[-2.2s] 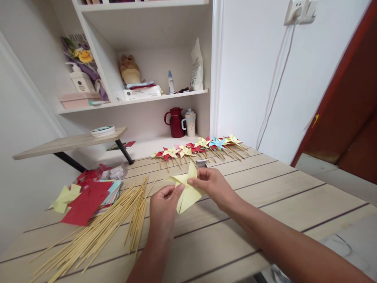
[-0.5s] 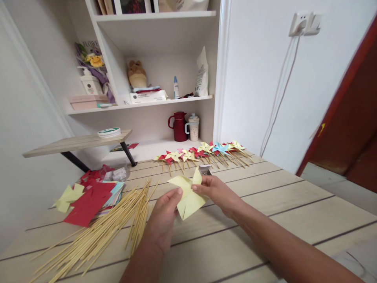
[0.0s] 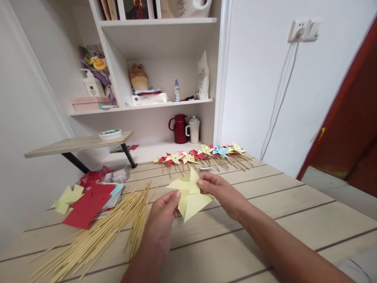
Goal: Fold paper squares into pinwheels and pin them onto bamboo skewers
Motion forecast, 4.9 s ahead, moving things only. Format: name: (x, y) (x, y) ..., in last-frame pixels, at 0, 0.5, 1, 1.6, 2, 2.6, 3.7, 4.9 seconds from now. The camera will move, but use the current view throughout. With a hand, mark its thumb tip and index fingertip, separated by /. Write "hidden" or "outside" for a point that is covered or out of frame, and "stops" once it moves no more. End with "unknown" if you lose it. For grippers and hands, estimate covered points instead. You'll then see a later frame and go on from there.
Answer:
left hand: (185, 190)/(188, 191) (188, 192)/(186, 192) (190, 195)/(187, 197) (189, 196)/(188, 199) (190, 196)/(188, 198) (190, 197)/(188, 200) (195, 194)/(191, 198) (194, 196)/(192, 200)
right hand: (196, 181)/(197, 186) (192, 190)/(192, 190) (191, 193)/(193, 194) (192, 189)/(191, 190) (190, 195)/(190, 191) (191, 194)/(191, 194) (191, 195)/(192, 195) (190, 193)/(191, 195)

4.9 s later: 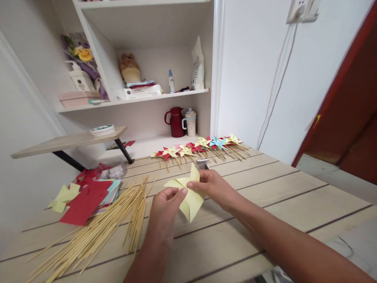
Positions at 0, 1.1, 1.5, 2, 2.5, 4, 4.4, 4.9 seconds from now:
yellow paper pinwheel: (188, 192) (170, 186) (174, 183) (177, 182) (180, 183) (182, 182) (177, 182) (181, 183)
left hand: (190, 188)/(188, 192) (169, 183)/(171, 184) (175, 181)/(176, 183) (177, 182)/(177, 184) (181, 183)/(179, 185) (185, 184)/(182, 189) (178, 183)/(178, 186) (183, 184)/(181, 187)
right hand: (186, 185)/(187, 187) (181, 200)/(176, 197) (182, 189)/(185, 192) (181, 188)/(185, 189) (184, 187)/(189, 190) (185, 183)/(192, 188) (191, 171)/(194, 155) (183, 186)/(190, 188)

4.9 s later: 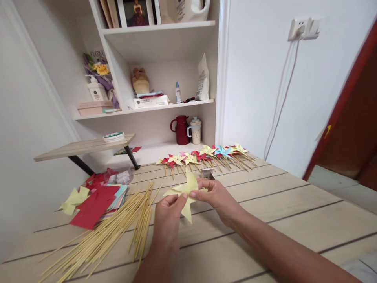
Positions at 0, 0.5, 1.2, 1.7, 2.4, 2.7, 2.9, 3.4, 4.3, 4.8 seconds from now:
yellow paper pinwheel: (188, 191) (190, 192) (194, 205) (193, 207) (175, 192) (180, 191) (186, 191) (189, 191) (168, 186) (169, 187)
left hand: (189, 192)/(187, 195) (191, 195)/(186, 193) (192, 202)/(191, 201) (191, 204)/(195, 204) (175, 193)/(174, 193) (179, 192)/(180, 190) (184, 194)/(185, 190) (190, 197)/(188, 194) (168, 187)/(167, 186) (170, 189)/(168, 187)
right hand: (190, 194)/(196, 197) (192, 192)/(201, 196) (195, 204)/(198, 205) (194, 206)/(199, 208) (204, 173)/(203, 176) (193, 190)/(192, 180) (191, 195)/(192, 193) (190, 198)/(193, 201) (197, 201)/(197, 201) (200, 209)/(199, 210)

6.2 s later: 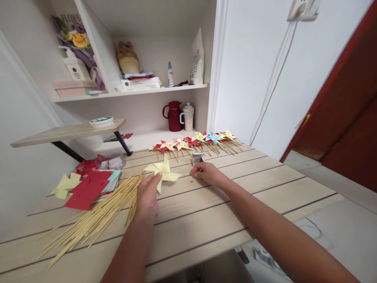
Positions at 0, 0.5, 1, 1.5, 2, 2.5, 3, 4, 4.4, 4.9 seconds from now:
small metal thumbtack: (191, 181) (190, 180) (187, 193) (187, 194) (185, 193) (184, 192) (188, 192) (188, 195) stops
right hand: (195, 176)/(192, 177) (190, 180)/(194, 184) (192, 186)/(193, 186) (189, 194)/(186, 191) (188, 192)/(186, 194) (185, 191)/(184, 193) (189, 190)/(187, 191) (191, 194)/(189, 195) (190, 195)/(189, 195) (189, 197)/(187, 196)

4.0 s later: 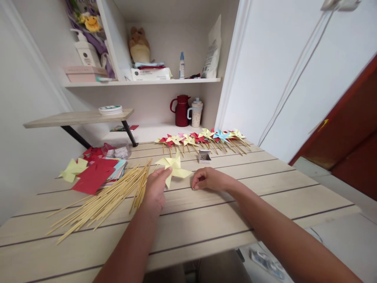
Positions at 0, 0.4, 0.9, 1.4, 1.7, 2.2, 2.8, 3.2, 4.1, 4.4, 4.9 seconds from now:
yellow paper pinwheel: (174, 167) (173, 168) (174, 167) (173, 167) (173, 167) (184, 168) (186, 169) (188, 169) (186, 170) (176, 168) (169, 165)
small metal thumbtack: (193, 189) (193, 190) (192, 190) (187, 181) stops
left hand: (175, 168)/(173, 168) (174, 168)/(172, 168) (174, 168)/(173, 169) (174, 168)/(173, 168) (174, 167)/(173, 167) (181, 170)/(182, 169) (184, 172)/(185, 172) (184, 172)/(181, 168) (184, 172)/(184, 174) (176, 170)/(174, 172) (167, 167)/(164, 167)
right hand: (195, 189)/(193, 190) (195, 190)/(194, 189) (193, 192)/(192, 191) (195, 182)/(193, 184) (192, 175)/(193, 178) (190, 172)/(189, 170) (187, 174)/(188, 173) (188, 172)/(190, 172) (186, 171)/(188, 173) (189, 167)/(189, 169) (190, 179)/(191, 183)

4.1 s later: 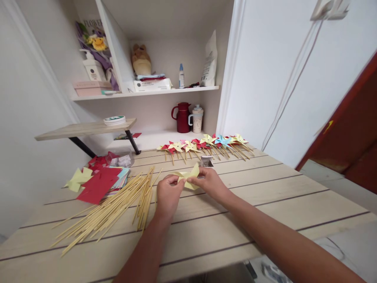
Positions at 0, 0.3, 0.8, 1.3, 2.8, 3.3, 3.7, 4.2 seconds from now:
yellow paper pinwheel: (188, 178) (178, 176) (171, 173) stops
left hand: (186, 180)/(186, 182) (178, 178)/(177, 180) (169, 175)/(166, 175) (171, 174)/(169, 176) stops
right hand: (188, 179)/(190, 180) (191, 175)/(191, 176) (193, 187)/(194, 190) (191, 192)/(191, 191) (191, 193)/(190, 192) (190, 194)/(190, 192) stops

